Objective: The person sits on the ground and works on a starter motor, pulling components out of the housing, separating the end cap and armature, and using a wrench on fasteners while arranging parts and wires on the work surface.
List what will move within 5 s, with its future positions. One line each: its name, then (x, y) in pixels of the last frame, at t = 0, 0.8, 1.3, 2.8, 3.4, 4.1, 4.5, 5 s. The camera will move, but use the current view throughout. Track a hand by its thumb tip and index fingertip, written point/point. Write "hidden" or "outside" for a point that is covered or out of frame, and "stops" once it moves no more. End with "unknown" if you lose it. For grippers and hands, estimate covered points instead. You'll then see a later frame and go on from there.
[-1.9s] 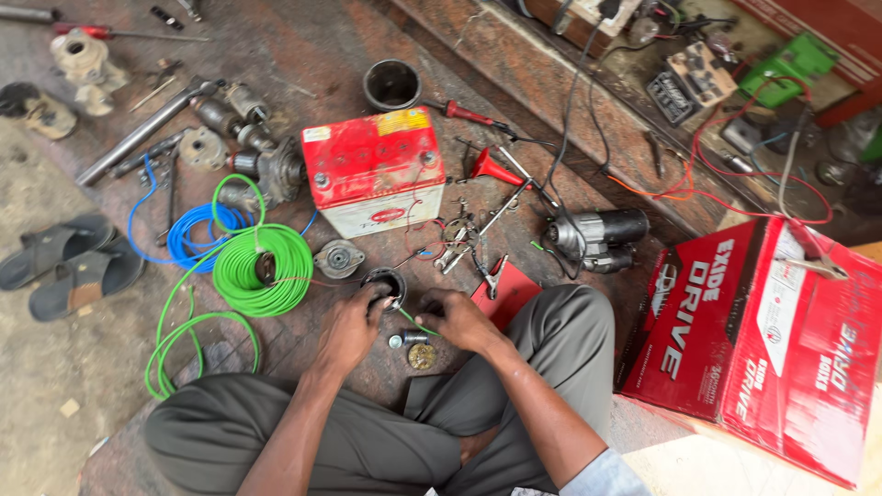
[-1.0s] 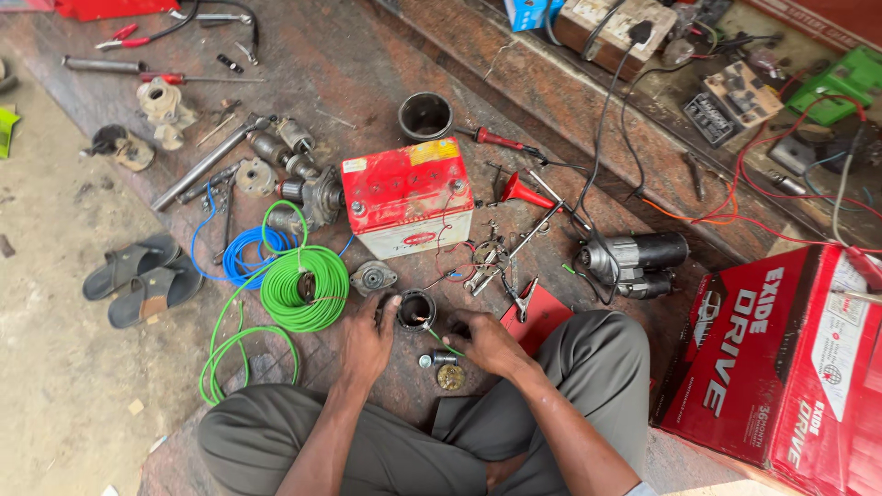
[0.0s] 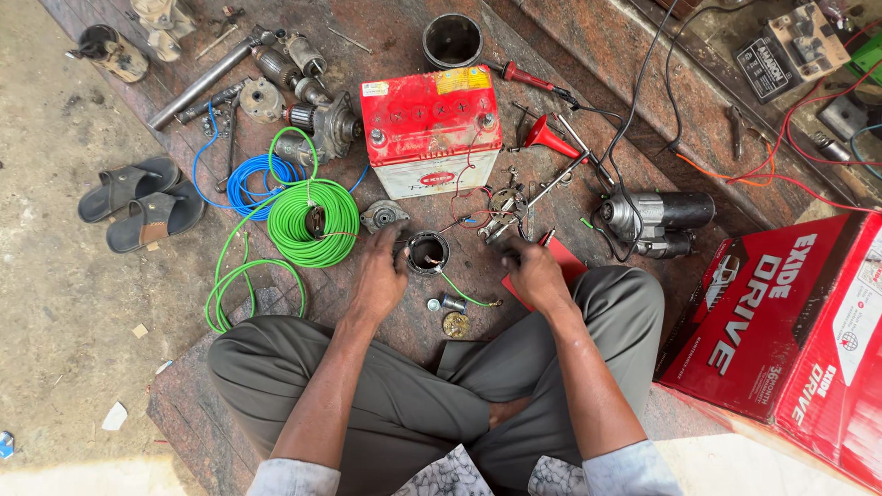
round brush holder plate: (506, 203) (534, 197) (432, 239) (431, 244) (443, 223) (496, 188) (456, 221) (432, 255)
left hand: (402, 254)/(403, 223) (393, 247)/(375, 223) (408, 237)/(410, 227) (391, 248)/(406, 227) (400, 235)/(411, 207) (428, 278)/(411, 202) (432, 285)/(395, 210) (397, 259)/(407, 243)
right hand: (506, 260)/(503, 247) (527, 189)/(540, 180) (453, 249)/(452, 226) (442, 271)/(444, 225) (454, 250)/(464, 203) (508, 206)/(514, 181) (471, 237)/(477, 203) (440, 274)/(450, 236)

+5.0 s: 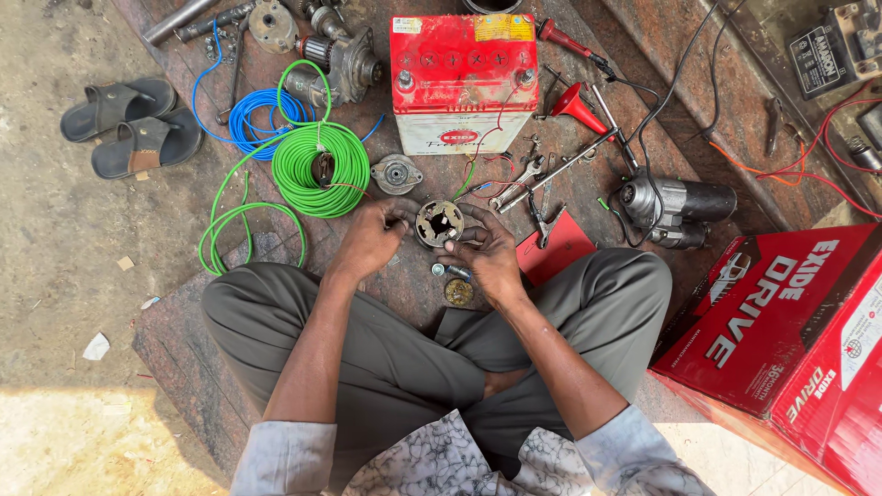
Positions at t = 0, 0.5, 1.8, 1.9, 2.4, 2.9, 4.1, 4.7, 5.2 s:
left hand: (405, 225)/(416, 209) (407, 222)/(417, 207) (424, 241)/(415, 233) (423, 241)/(415, 235) (416, 237)/(410, 231) (416, 235)/(412, 231) (404, 224)/(396, 205) (407, 227)/(402, 205) (398, 243)/(394, 222)

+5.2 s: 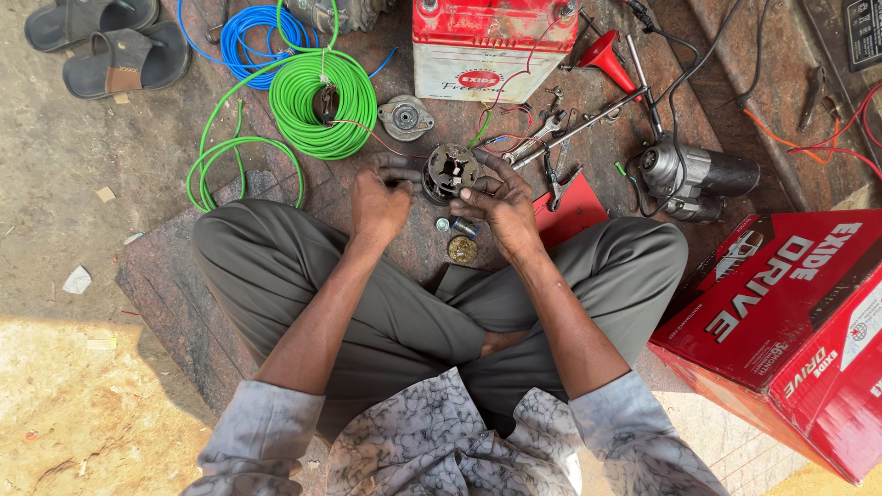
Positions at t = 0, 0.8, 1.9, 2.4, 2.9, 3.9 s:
black cylindrical motor housing with green wire: (441, 185) (441, 185) (452, 188) (445, 176) (444, 171) (458, 177)
left hand: (406, 185)/(403, 162) (428, 188)/(417, 182) (441, 207)/(430, 185) (443, 186)/(446, 149) (442, 185)/(439, 143) (459, 210)/(431, 148)
right hand: (463, 192)/(474, 153) (453, 204)/(467, 155) (455, 209)/(474, 165) (466, 202)/(474, 168) (470, 191)/(456, 163) (468, 170)/(460, 155)

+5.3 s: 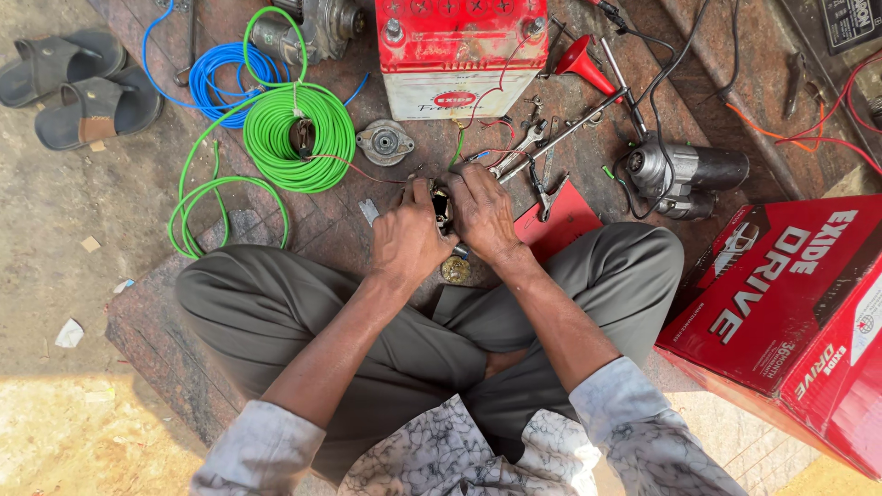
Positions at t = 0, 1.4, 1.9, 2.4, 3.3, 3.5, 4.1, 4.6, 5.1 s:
round brush holder plate: (441, 205) (437, 211) (430, 211) (429, 218) (441, 211) (433, 216) stops
left hand: (451, 230)/(422, 188) (443, 234)/(421, 203) (441, 233)/(413, 198) (436, 247)/(414, 200) (449, 234)/(424, 197) (437, 247)/(418, 188) (430, 252)/(425, 188) (426, 252)/(424, 190) (411, 217)/(415, 191)
right hand: (452, 198)/(444, 177) (445, 191)/(445, 178) (448, 204)/(444, 187) (443, 211)/(440, 199) (451, 198)/(448, 189) (447, 202)/(446, 188) (447, 248)/(441, 218) stops

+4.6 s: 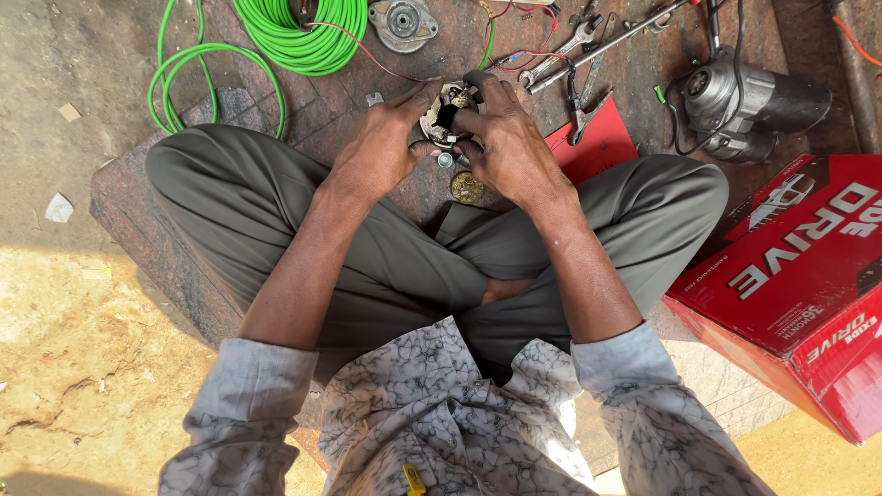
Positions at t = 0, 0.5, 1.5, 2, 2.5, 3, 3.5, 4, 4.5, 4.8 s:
left hand: (436, 159)/(441, 82) (423, 115)/(431, 83) (417, 130)/(412, 126) (421, 127)/(414, 125) (429, 120)/(412, 87) (459, 123)/(432, 104) (453, 124)/(429, 105) (436, 160)/(428, 136) (419, 142)/(423, 99) (441, 138)/(431, 94)
right hand: (462, 153)/(460, 127) (456, 155)/(453, 125) (480, 158)/(455, 129) (466, 118)/(474, 86) (461, 108)/(463, 93) (456, 110)/(457, 89) (478, 144)/(468, 113) (466, 166)/(458, 137) (470, 151)/(462, 115) (460, 124)/(465, 92)

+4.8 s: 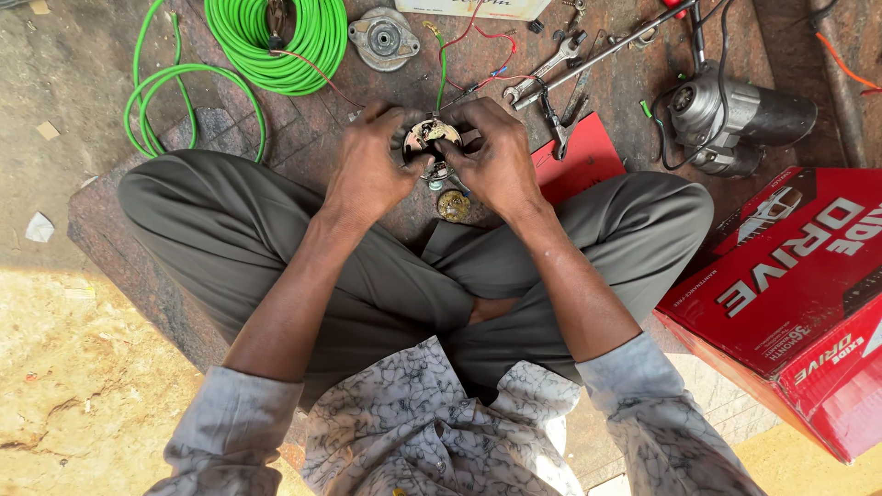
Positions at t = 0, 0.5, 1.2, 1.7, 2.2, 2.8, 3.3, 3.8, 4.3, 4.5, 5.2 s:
black cylindrical motor housing with green wire: (431, 143) (431, 143) (431, 143) (431, 143) (431, 143) (431, 143) (445, 148) (447, 148) (449, 143) (453, 134) (437, 123)
round brush holder plate: (431, 146) (434, 153) (441, 154) (443, 156) (442, 153) (451, 156) (448, 146) (449, 147) (451, 138) (454, 131) (439, 120)
steel open-end wrench: (543, 70) (543, 70) (543, 70) (543, 70) (543, 70) (543, 70) (543, 70) (543, 70) (543, 70) (528, 88) (479, 128)
left hand: (425, 160)/(413, 118) (432, 149)/(423, 120) (441, 148)/(408, 83) (445, 145)/(411, 89) (439, 144)/(425, 131) (440, 149)/(423, 133) (442, 145)/(426, 125) (439, 143)/(427, 123) (461, 181)/(445, 149) (452, 170)/(448, 139) (432, 141)/(429, 114)
right hand: (444, 146)/(447, 115) (443, 124)/(444, 107) (452, 134)/(437, 109) (456, 137)/(434, 114) (452, 128)/(444, 110) (451, 127)/(455, 117) (456, 138)/(454, 109) (469, 135)/(464, 111) (539, 91)/(577, 52) (552, 53)/(540, 25) (509, 162)/(504, 143)

